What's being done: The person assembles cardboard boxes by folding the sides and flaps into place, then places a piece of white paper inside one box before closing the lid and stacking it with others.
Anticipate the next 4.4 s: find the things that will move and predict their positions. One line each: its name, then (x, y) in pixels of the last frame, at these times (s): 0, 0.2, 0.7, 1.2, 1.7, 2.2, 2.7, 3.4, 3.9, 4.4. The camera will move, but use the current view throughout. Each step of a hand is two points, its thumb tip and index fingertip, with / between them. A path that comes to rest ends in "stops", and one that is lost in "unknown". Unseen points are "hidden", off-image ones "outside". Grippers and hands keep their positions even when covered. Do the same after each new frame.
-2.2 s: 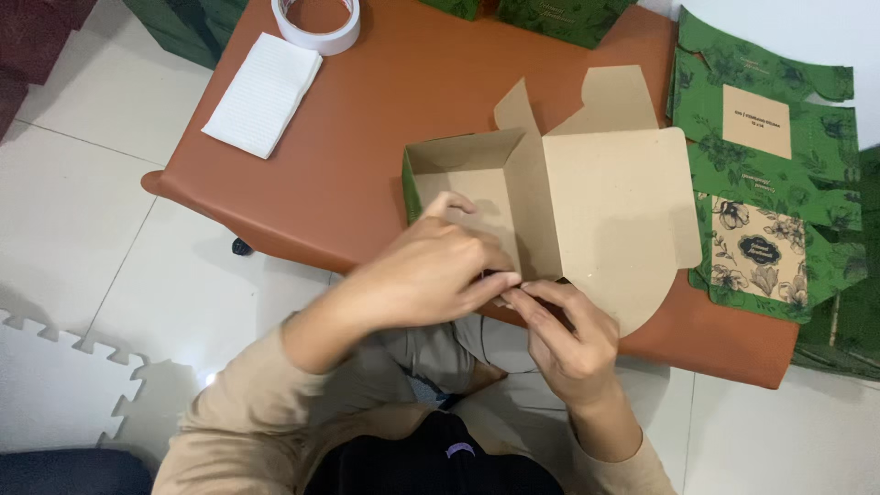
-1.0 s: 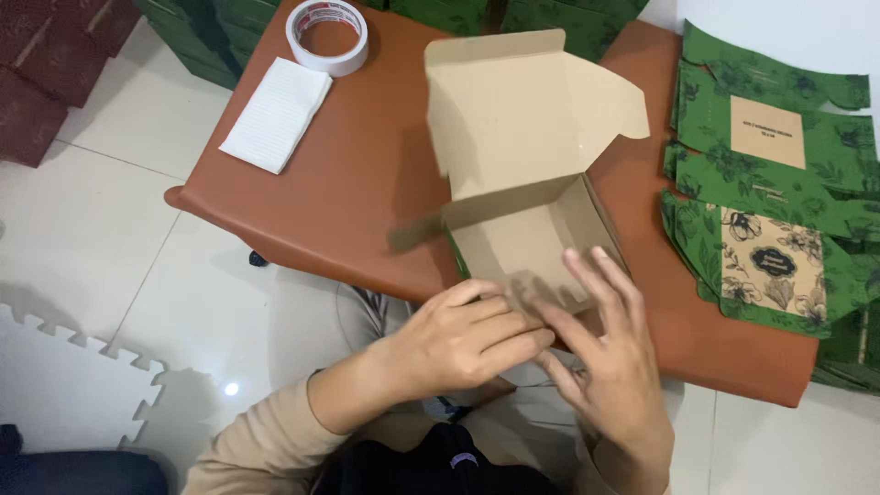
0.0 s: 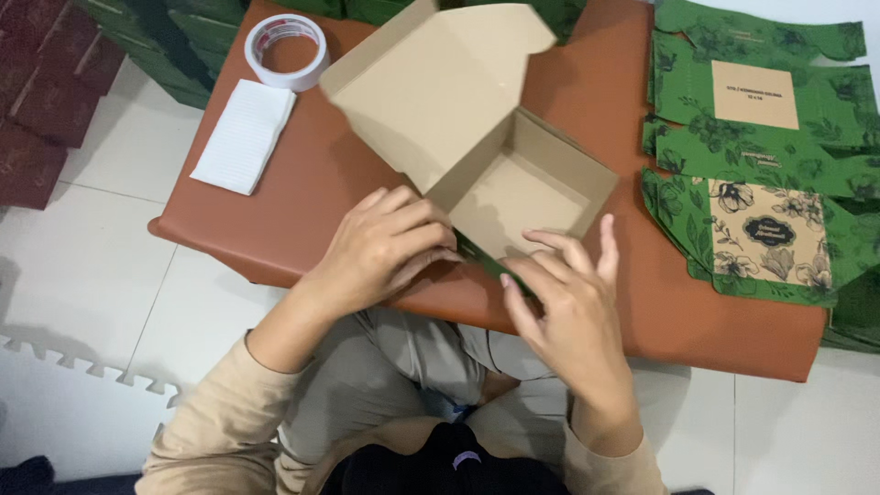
green floral cardboard box: (488, 172) (489, 171) (486, 168) (482, 165) (478, 163) (471, 161) (473, 161) stops
left hand: (455, 251)/(450, 246) (466, 252)/(465, 243) (464, 247)/(459, 243) (471, 248)/(453, 231) (463, 254)/(449, 237) (473, 248)/(447, 240) (476, 240)/(454, 242) (451, 225)/(463, 223) (452, 235)/(456, 237) (452, 231)/(446, 230)
right hand: (501, 277)/(499, 268) (493, 262)/(503, 277) (483, 269)/(497, 274) (482, 270)/(499, 273) (486, 261)/(503, 271) (481, 265)/(504, 269) (486, 262)/(507, 269) (487, 261)/(506, 267) (488, 260)/(504, 262) (503, 277)/(516, 252)

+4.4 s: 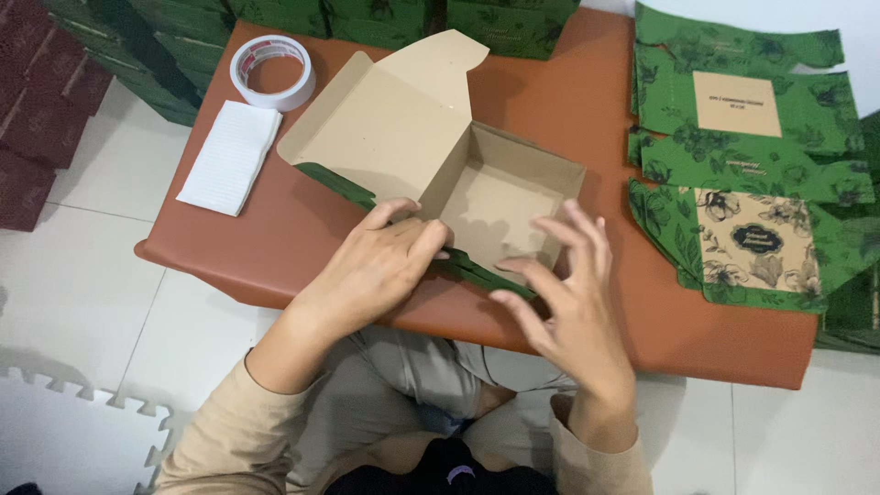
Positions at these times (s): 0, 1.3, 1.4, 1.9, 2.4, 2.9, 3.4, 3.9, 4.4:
green floral cardboard box: (465, 176) (461, 177) (463, 180) (447, 179) (447, 180) (452, 176) (447, 175) (445, 177) (439, 175)
left hand: (441, 248)/(434, 247) (437, 247)/(443, 242) (438, 254)/(444, 245) (431, 251)/(439, 252) (441, 247)/(444, 246) (444, 235)/(449, 240) (455, 246)/(441, 252) (453, 252)/(441, 260) (449, 244)/(452, 250)
right hand: (492, 292)/(505, 267) (504, 273)/(510, 274) (502, 273)/(508, 273) (505, 263)/(512, 248) (475, 274)/(470, 274) (477, 269)/(472, 270) (507, 275)/(498, 274) (508, 271)/(501, 271) (499, 273)/(496, 270)

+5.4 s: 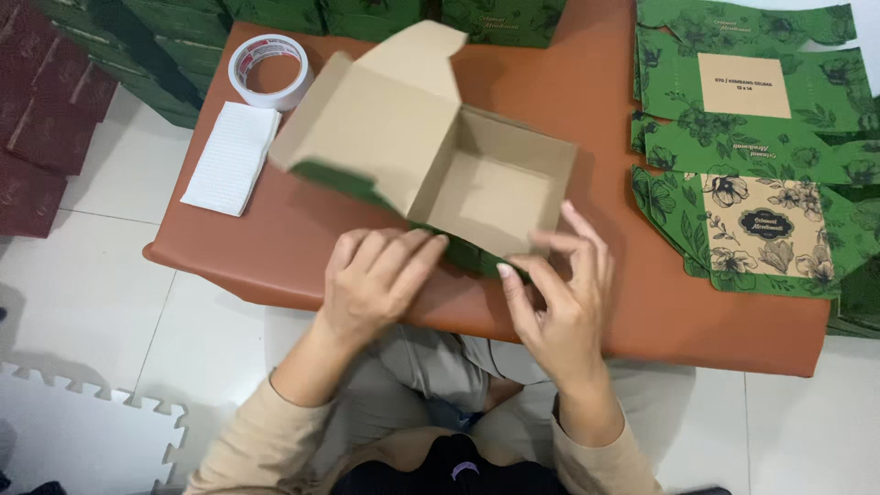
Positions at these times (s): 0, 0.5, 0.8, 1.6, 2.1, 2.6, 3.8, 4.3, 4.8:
green floral cardboard box: (454, 168) (464, 183) (433, 181) (420, 186) (419, 191) (418, 193) (472, 197) (475, 197) (485, 222)
left hand: (438, 259)/(443, 242) (432, 251)/(385, 183) (432, 254)/(410, 193) (398, 267)/(371, 257) (445, 270)/(437, 280) (435, 267)/(434, 278) (388, 228)/(420, 210) (372, 112)/(368, 85) (390, 189)/(395, 163)
right hand: (502, 264)/(509, 269) (520, 277)/(521, 272) (485, 285)/(487, 248) (478, 276)/(485, 265) (482, 269)/(489, 269) (480, 275)/(488, 272) (487, 304)/(488, 285) (676, 132)/(679, 100) (604, 202)/(598, 179)

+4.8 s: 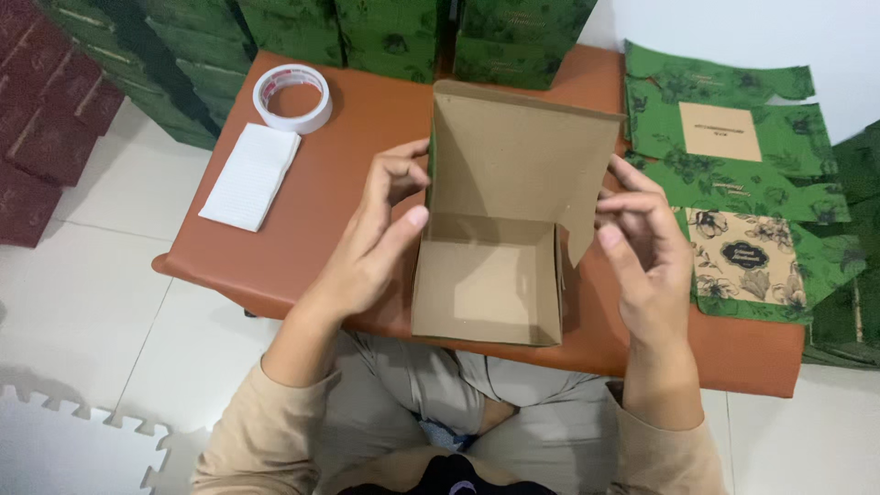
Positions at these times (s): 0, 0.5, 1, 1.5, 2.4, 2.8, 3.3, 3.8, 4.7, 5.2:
green floral cardboard box: (498, 241) (502, 263) (510, 259) (522, 228) (490, 182) (464, 191) (522, 189) (531, 191) (535, 205) (532, 205)
white paper napkin: (250, 176) (250, 176) (250, 176) (250, 176) (250, 176) (249, 176) (232, 181) (201, 145) (501, 214) (508, 222)
left hand: (420, 206)/(423, 183) (455, 285)/(431, 258) (435, 283)/(436, 194) (449, 238)/(447, 177) (440, 228)/(429, 182) (416, 234)/(417, 181) (475, 296)/(449, 185) (483, 294)/(459, 192) (451, 252)/(437, 187) (460, 251)/(445, 191)
right hand: (608, 225)/(601, 205) (558, 299)/(606, 237) (558, 277)/(581, 218) (558, 271)/(616, 199) (243, 238)/(244, 213) (272, 218)/(267, 219) (243, 214)/(241, 210) (207, 154)/(209, 147) (570, 241)/(536, 219) (565, 257)/(540, 224)

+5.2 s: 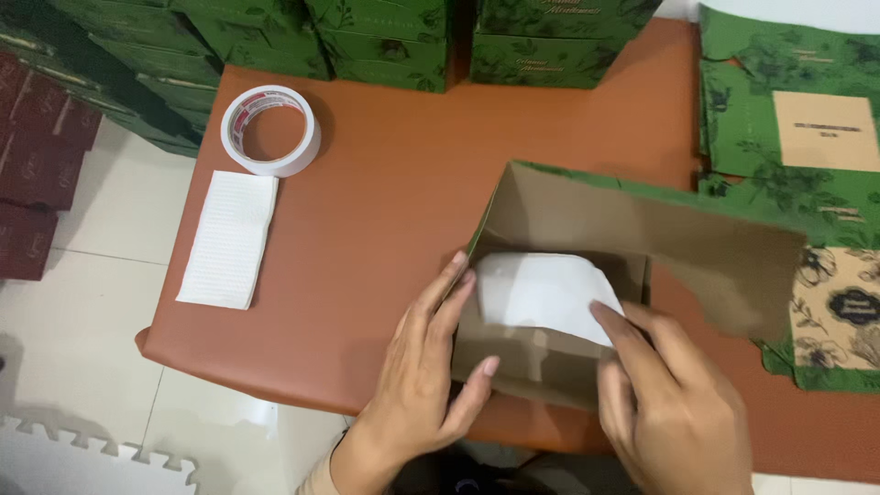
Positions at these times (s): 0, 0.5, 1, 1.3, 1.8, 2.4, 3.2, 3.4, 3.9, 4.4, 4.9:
green floral cardboard box: (584, 282) (582, 292) (600, 316) (599, 316) (597, 309) (606, 299) (606, 330) (604, 332) (597, 337) (634, 375) (653, 392)
white paper napkin: (550, 294) (683, 347) (673, 362) (619, 360) (556, 316) (556, 324) stops
left hand: (491, 358)/(469, 281) (499, 370)/(469, 292) (533, 449)/(498, 371) (535, 449)/(499, 372) (532, 450)/(498, 365) (515, 387)/(506, 341) (503, 378)/(495, 309) (508, 387)/(494, 333) (507, 387)/(472, 347) (511, 407)/(530, 291) (559, 448)/(561, 341)
right hand: (631, 355)/(597, 311) (755, 377)/(760, 361) (717, 407)/(741, 388) (641, 405)/(627, 378) (533, 443)/(534, 340) (785, 369)/(821, 355) (678, 361)/(726, 284) (826, 430)/(711, 301) (733, 404)/(700, 305) (780, 444)/(686, 320) (803, 437)/(706, 344)

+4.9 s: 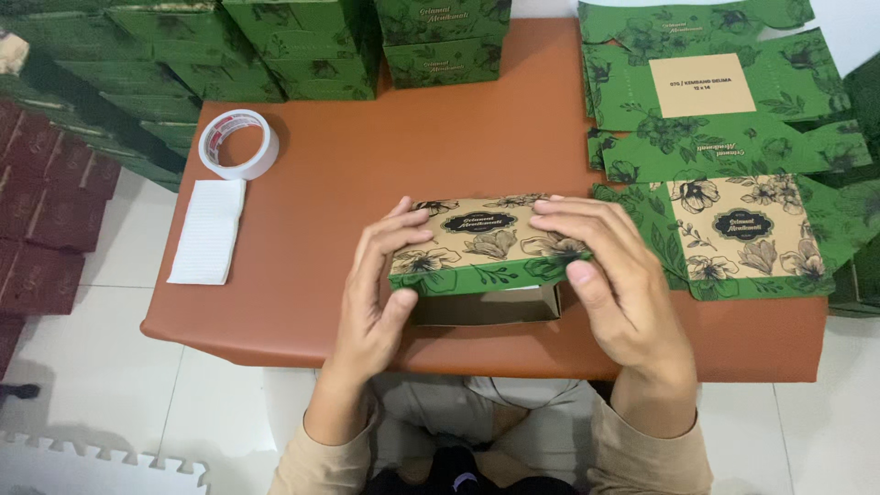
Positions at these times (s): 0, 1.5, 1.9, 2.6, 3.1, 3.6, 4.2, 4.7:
green floral cardboard box: (484, 257) (496, 256) (508, 254) (494, 243) (491, 240) (492, 243) (478, 247) (476, 138)
left hand: (405, 294)/(428, 239) (434, 302)/(445, 246) (440, 294)/(452, 238) (445, 303)/(457, 260) (444, 307)/(470, 268) (447, 312)/(475, 276) (463, 316)/(444, 249) (444, 217)/(383, 116)
right hand: (574, 262)/(534, 225) (569, 278)/(556, 210) (584, 260)/(567, 188) (563, 292)/(551, 253) (569, 278)/(558, 249) (556, 289)/(552, 261) (546, 288)/(542, 255) (548, 224)/(552, 161)

